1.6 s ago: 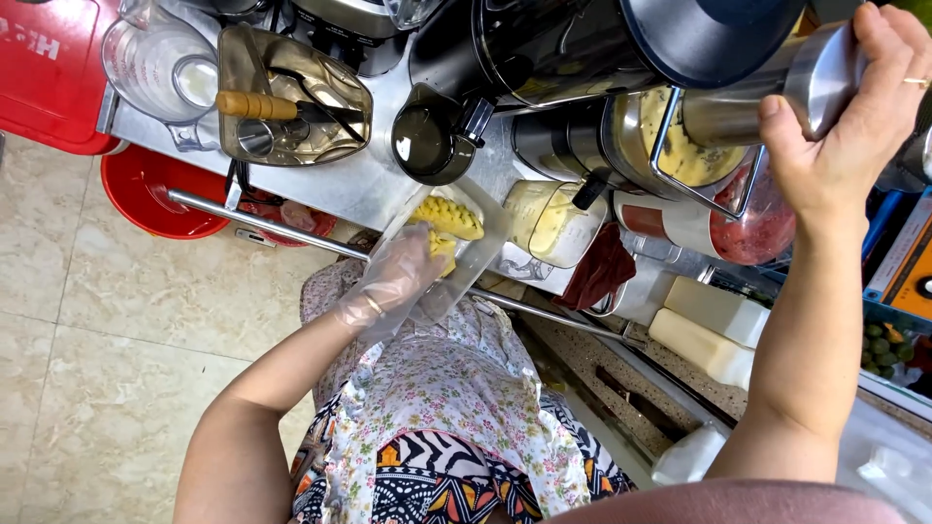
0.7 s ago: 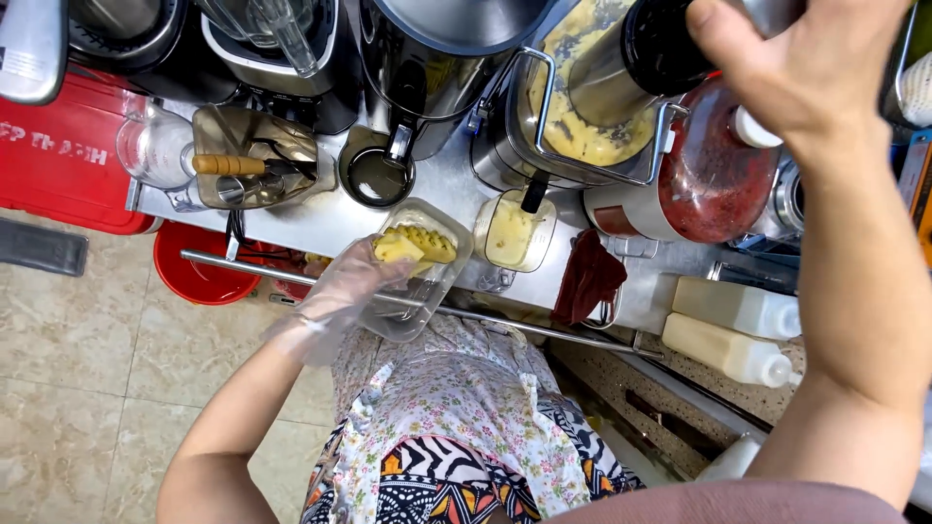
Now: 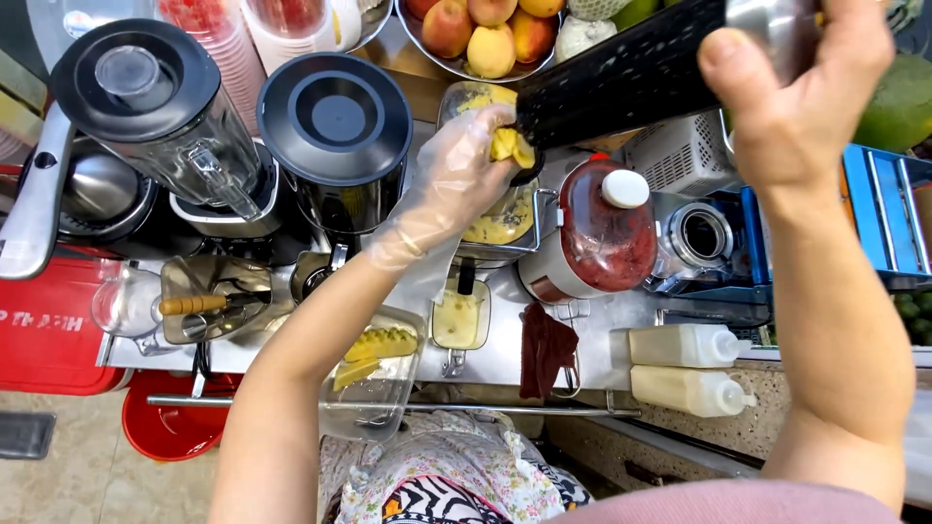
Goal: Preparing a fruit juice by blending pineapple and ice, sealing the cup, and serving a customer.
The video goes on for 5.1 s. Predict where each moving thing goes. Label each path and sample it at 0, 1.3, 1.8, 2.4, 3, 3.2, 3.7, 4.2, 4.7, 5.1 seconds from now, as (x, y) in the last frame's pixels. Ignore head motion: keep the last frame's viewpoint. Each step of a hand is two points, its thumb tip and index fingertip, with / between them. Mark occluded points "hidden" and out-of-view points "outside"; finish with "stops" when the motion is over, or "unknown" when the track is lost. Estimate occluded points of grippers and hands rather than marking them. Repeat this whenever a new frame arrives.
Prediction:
steel juicer pusher: (670, 65) (490, 143) (485, 140) (508, 134) stops
clear plastic pineapple container: (370, 373) (370, 373) (370, 373) (370, 373) (370, 373) (370, 373) (370, 373) (373, 351) (369, 366) (348, 344)
clear plastic glove: (449, 182) (303, 349) (258, 403) (213, 441) (227, 456) (242, 455) (261, 460) (341, 406) (363, 403) (347, 374)
left hand: (507, 159)/(504, 113) (345, 293)/(350, 273) (291, 336)/(293, 319) (221, 366)/(241, 348) (240, 380)/(255, 369) (257, 379)/(272, 367) (283, 384)/(296, 372) (375, 357)/(379, 345) (350, 440)/(361, 403) (311, 404)/(313, 393)
right hand: (731, 77)/(768, 25) (477, 177)/(491, 111) (484, 173)/(493, 123) (437, 233)/(424, 248) (421, 224)/(415, 234) (417, 222)/(412, 232) (420, 221)/(409, 233) (395, 351)/(387, 335) (413, 327)/(398, 305) (369, 337)/(349, 309)

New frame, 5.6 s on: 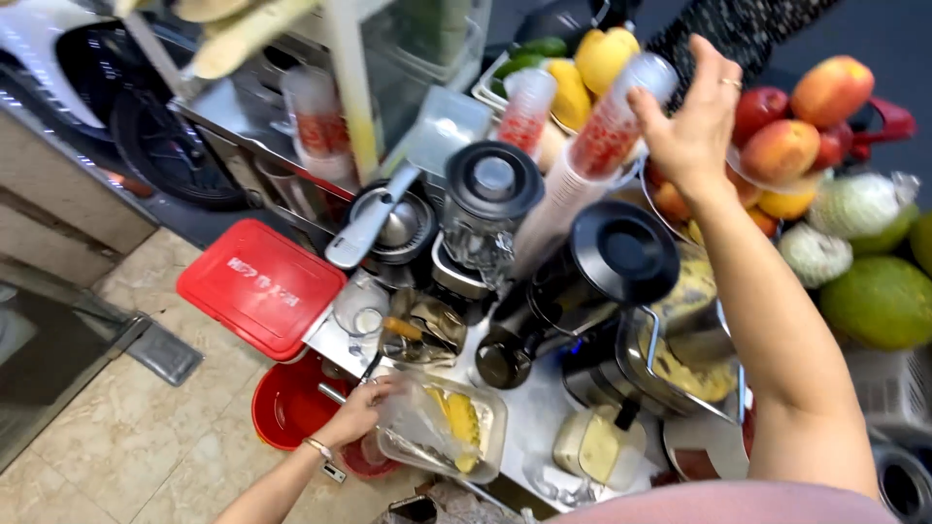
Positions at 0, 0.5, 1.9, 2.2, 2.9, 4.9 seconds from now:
clear plastic pineapple container: (444, 425) (475, 433) stops
clear plastic cup with red print: hidden hidden (807, 60) outside (845, 297) (473, 287)
stack of spare printed plastic cups: (623, 114) (623, 114) (741, 76) (778, 40) (673, 68) (717, 44)
left hand: (388, 402)/(404, 387) (367, 407)/(368, 396) (674, 91)/(685, 98) (686, 83)/(695, 78) (605, 135)/(598, 130) (388, 239)/(404, 249)
right hand: (637, 100)/(694, 50) (664, 69)/(715, 31) unknown

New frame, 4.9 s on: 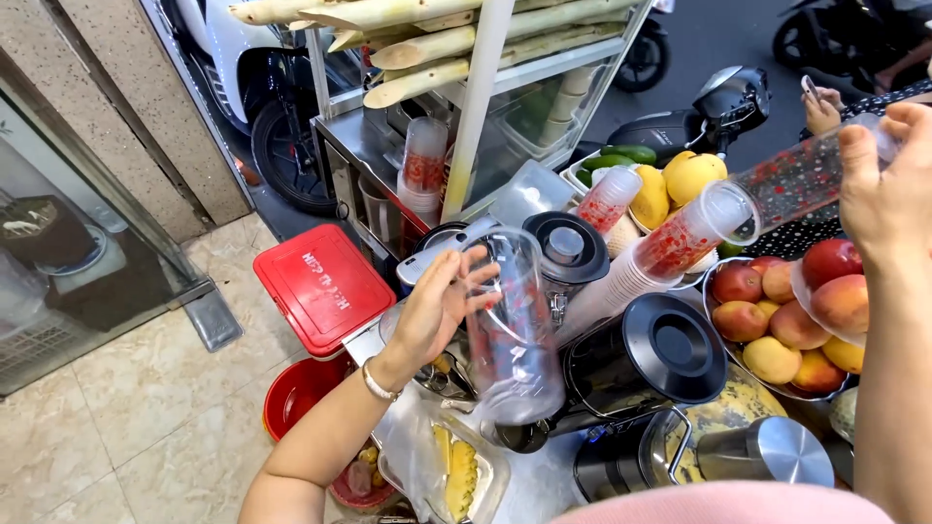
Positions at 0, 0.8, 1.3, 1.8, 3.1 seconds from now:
clear plastic cup with red print: (513, 323) (681, 458) (903, 454) (912, 477) outside
stack of spare printed plastic cups: (798, 179) (737, 242) stops
left hand: (452, 256)/(462, 269) (641, 434)/(696, 365) (865, 476)/(842, 371) (894, 519)/(873, 400) outside/(871, 520)

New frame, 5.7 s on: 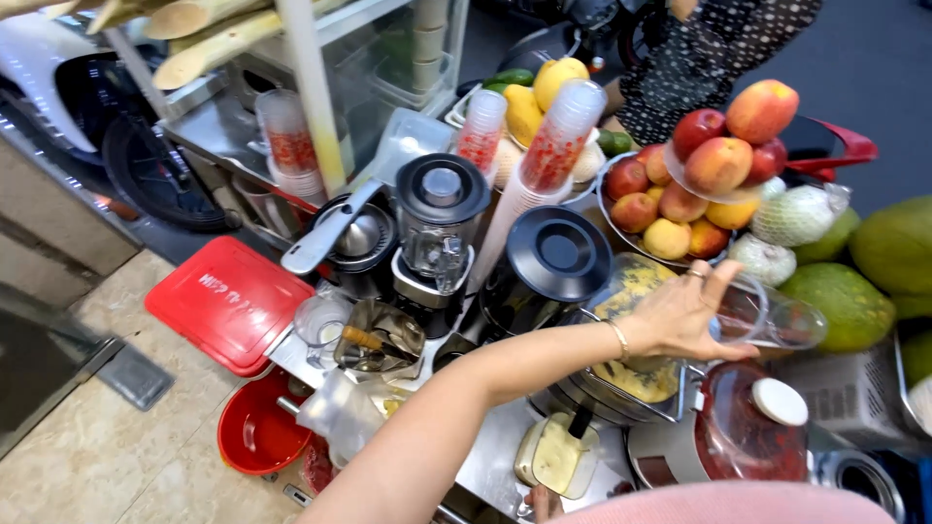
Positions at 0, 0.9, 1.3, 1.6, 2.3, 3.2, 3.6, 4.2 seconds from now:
clear plastic cup with red print: (765, 313) (472, 426) (478, 436) (493, 433) (520, 436) (518, 436) (516, 438) (544, 455)
clear juice pitcher: (558, 456) (558, 430) (558, 430) (558, 430) (589, 482) (617, 488) (613, 481) (624, 471)
left hand: (746, 358)/(730, 255) (465, 468)/(444, 390) (477, 465)/(470, 393) (491, 463)/(491, 392) (505, 467)/(540, 401) (543, 484)/(586, 435) (540, 490)/(572, 421) (545, 493)/(556, 410)
right hand: (541, 487)/(535, 489) (547, 424)/(562, 430) (553, 422)/(563, 425) (572, 478)/(577, 487) outside (583, 516)/outside (577, 508)/outside (575, 507)/(618, 521)

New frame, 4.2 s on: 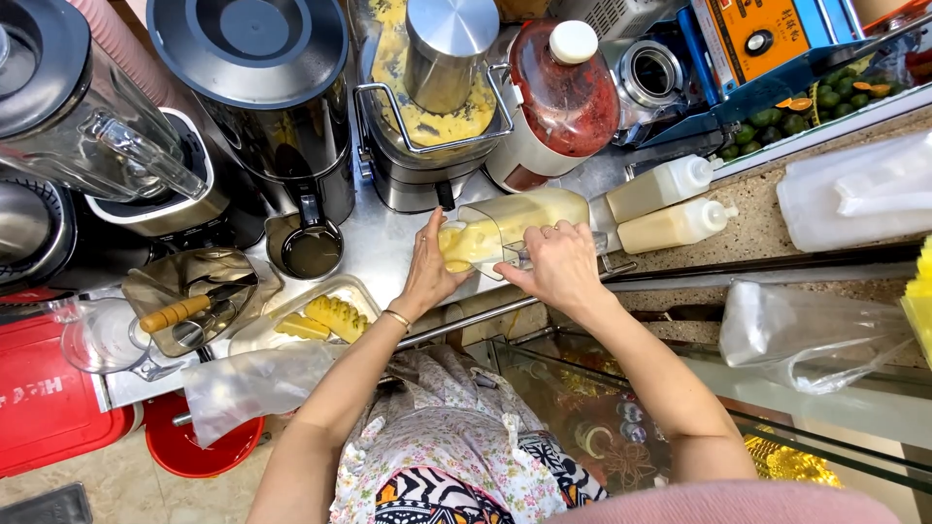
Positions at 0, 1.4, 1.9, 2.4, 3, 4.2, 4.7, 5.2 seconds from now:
clear plastic cup with red print: (451, 249) (447, 248) (433, 264) (560, 204) outside (627, 103) (643, 100) hidden
clear juice pitcher: (520, 229) (515, 224) (524, 217) (588, 161) (658, 101) hidden hidden hidden
metal sliding cup tray of sealer: (650, 77) (650, 77) (650, 77) (650, 77) hidden (627, 108) (640, 105) (641, 116)
scrap of plastic sealing film: hidden hidden hidden hidden hidden (716, 88) (716, 87) (673, 103)
left hand: (471, 275)/(436, 206) (462, 279)/(433, 210) (447, 292)/(411, 210) (558, 248)/(552, 109) (757, 47)/outside (604, 70)/(552, 73) (620, 65)/(572, 80) (646, 82)/(617, 76)
right hand: (498, 270)/(534, 254) (518, 270)/(533, 273) (482, 268)/(480, 277) (621, 153)/(619, 170) (640, 145)/(632, 149) (713, 85)/(704, 85) (709, 85)/(704, 83) (672, 107)/(670, 105)

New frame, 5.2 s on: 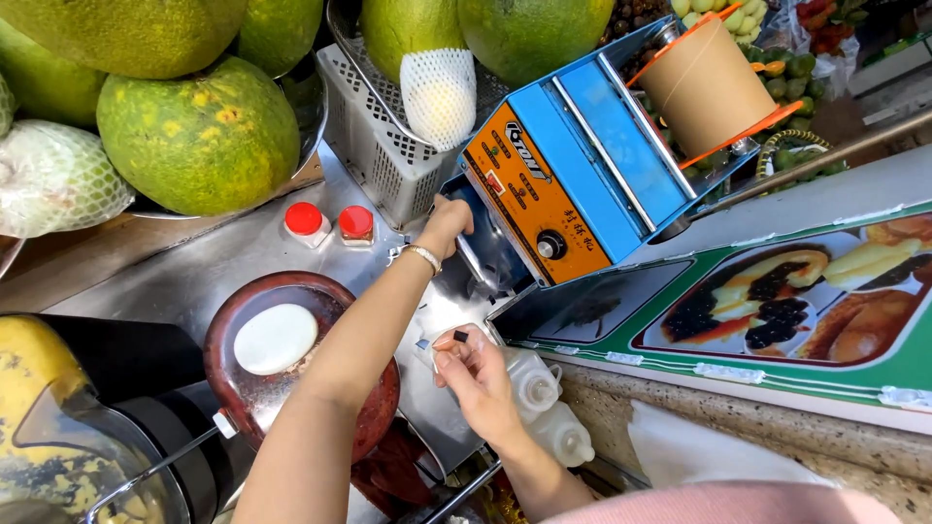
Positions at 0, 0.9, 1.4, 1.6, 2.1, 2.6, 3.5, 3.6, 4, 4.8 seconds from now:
metal sliding cup tray of sealer: (478, 255) (513, 232) (505, 217) (501, 216) (493, 216) (502, 205) (506, 204) (506, 213) (488, 240) (410, 361)
cup sealer lever handle: (830, 154) (830, 154) (830, 154) (830, 154) (830, 154) (830, 154) (830, 154) (830, 154) (755, 205) (514, 368)
left hand: (468, 215)/(441, 198) (504, 208)/(506, 208) (474, 184)/(471, 179) (485, 185)/(464, 179) (476, 193)/(467, 186) (478, 191)/(475, 184) (478, 188)/(473, 177) (471, 188)/(459, 171) (497, 202)/(468, 175) outside
right hand: (440, 356)/(440, 348) (432, 356)/(438, 319) (504, 285)/(507, 275) (623, 259)/(617, 256) (618, 94)/(606, 88) (686, 116)/(673, 115) (807, 164)/(791, 163) (849, 191)/(829, 190) unknown

